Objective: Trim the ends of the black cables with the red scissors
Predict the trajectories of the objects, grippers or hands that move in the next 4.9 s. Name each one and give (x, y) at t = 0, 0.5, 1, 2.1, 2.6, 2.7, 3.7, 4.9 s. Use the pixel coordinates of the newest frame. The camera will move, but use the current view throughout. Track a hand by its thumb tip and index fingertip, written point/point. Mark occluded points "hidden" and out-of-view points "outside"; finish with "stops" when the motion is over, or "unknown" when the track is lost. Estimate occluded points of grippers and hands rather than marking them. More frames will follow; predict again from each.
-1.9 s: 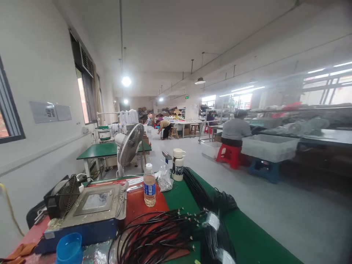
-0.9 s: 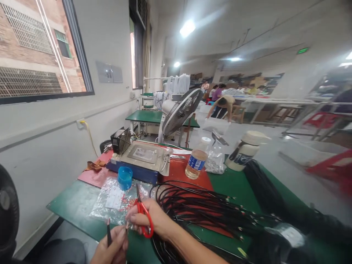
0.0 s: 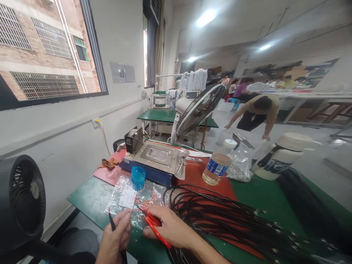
red scissors: (151, 222) (151, 222) (154, 220) (154, 219) (153, 218) (153, 217) (154, 217) (152, 213)
black cable: (114, 229) (119, 220) (121, 216) (129, 236) stops
left hand: (131, 211)/(132, 213) (136, 207)/(135, 210) (137, 208)/(136, 210) (143, 224)/(145, 239) (142, 225)/(146, 232) (142, 225)/(146, 232) unknown
right hand: (143, 233)/(156, 226) (144, 228)/(158, 232) (147, 225)/(160, 228) (145, 218)/(150, 237) (146, 217)/(148, 237) (145, 217)/(149, 237) (143, 221)/(148, 231) (146, 215)/(140, 219)

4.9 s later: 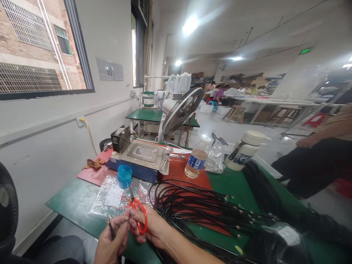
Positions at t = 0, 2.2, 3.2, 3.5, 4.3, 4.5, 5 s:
red scissors: (136, 208) (145, 205) (129, 170) (129, 172) (149, 146) stops
black cable: (112, 232) (145, 236) (119, 213) (119, 213) (140, 189) stops
left hand: (127, 222)/(127, 218) (112, 217)/(118, 218) (111, 202)/(114, 212) (111, 202)/(115, 211) stops
right hand: (131, 210)/(125, 215) (139, 201)/(137, 205) (127, 169)/(130, 175) (128, 170)/(130, 176) (145, 146)/(147, 150) stops

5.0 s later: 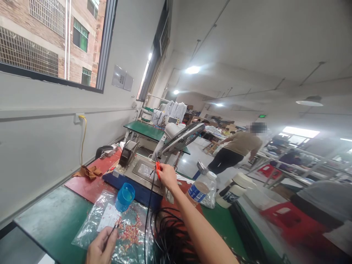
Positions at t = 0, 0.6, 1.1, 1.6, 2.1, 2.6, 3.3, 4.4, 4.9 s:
red scissors: (158, 168) (158, 168) (157, 169) (158, 168) (159, 169) (158, 169) (157, 169) (141, 194) (159, 226)
black cable: (147, 216) (147, 216) (147, 216) (146, 216) (146, 216) (145, 217) (145, 217) (129, 215) (126, 235)
right hand: (156, 168)/(157, 172) (157, 168)/(157, 172) (156, 168)/(156, 173) (156, 168)/(156, 172) (157, 169)/(157, 172) (156, 169)/(157, 174) (156, 169)/(156, 173) (140, 191)/(140, 198) (153, 228)/(154, 231)

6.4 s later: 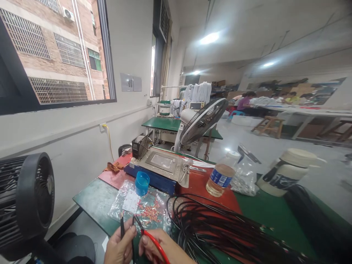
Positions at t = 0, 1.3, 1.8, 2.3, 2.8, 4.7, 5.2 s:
red scissors: (149, 238) (149, 237) (148, 239) (148, 239) (166, 217) hidden hidden
black cable: hidden (122, 229) (123, 229) (123, 231) (130, 240) hidden hidden
right hand: (144, 236)/(140, 258) (143, 234)/(137, 258) (142, 235)/(137, 260) (142, 230)/(136, 258) (154, 213)/(154, 224) unknown

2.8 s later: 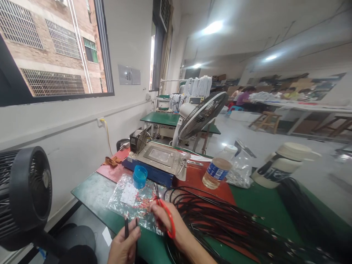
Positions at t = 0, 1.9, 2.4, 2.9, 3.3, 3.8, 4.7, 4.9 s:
red scissors: (163, 209) hidden hidden (158, 210) (151, 216) (149, 220) (155, 209) (153, 211)
black cable: (127, 230) hidden hidden (128, 222) (120, 211) (121, 212) (135, 217) (134, 218)

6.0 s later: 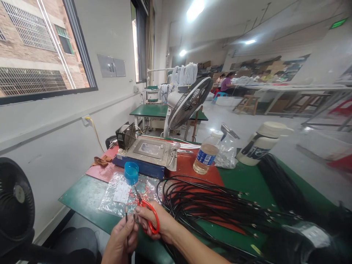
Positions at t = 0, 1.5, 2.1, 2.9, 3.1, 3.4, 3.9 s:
red scissors: (145, 208) (144, 210) (144, 211) (130, 233) (131, 234) (150, 177) (139, 166)
black cable: (127, 220) (124, 221) (124, 221) (124, 236) (125, 238) (147, 225) (129, 206)
left hand: (132, 214)/(136, 229) (129, 217)/(134, 227) (132, 217)/(135, 218) (129, 214)/(131, 218) (129, 214)/(131, 217) (113, 202)/(121, 200) (118, 199)/(126, 204)
right hand: (135, 205)/(140, 222) (134, 213)/(138, 224) (132, 211)/(139, 223) (131, 243)/(128, 239) (132, 243)/(130, 241) (137, 178)/(137, 179) (131, 165)/(136, 170)

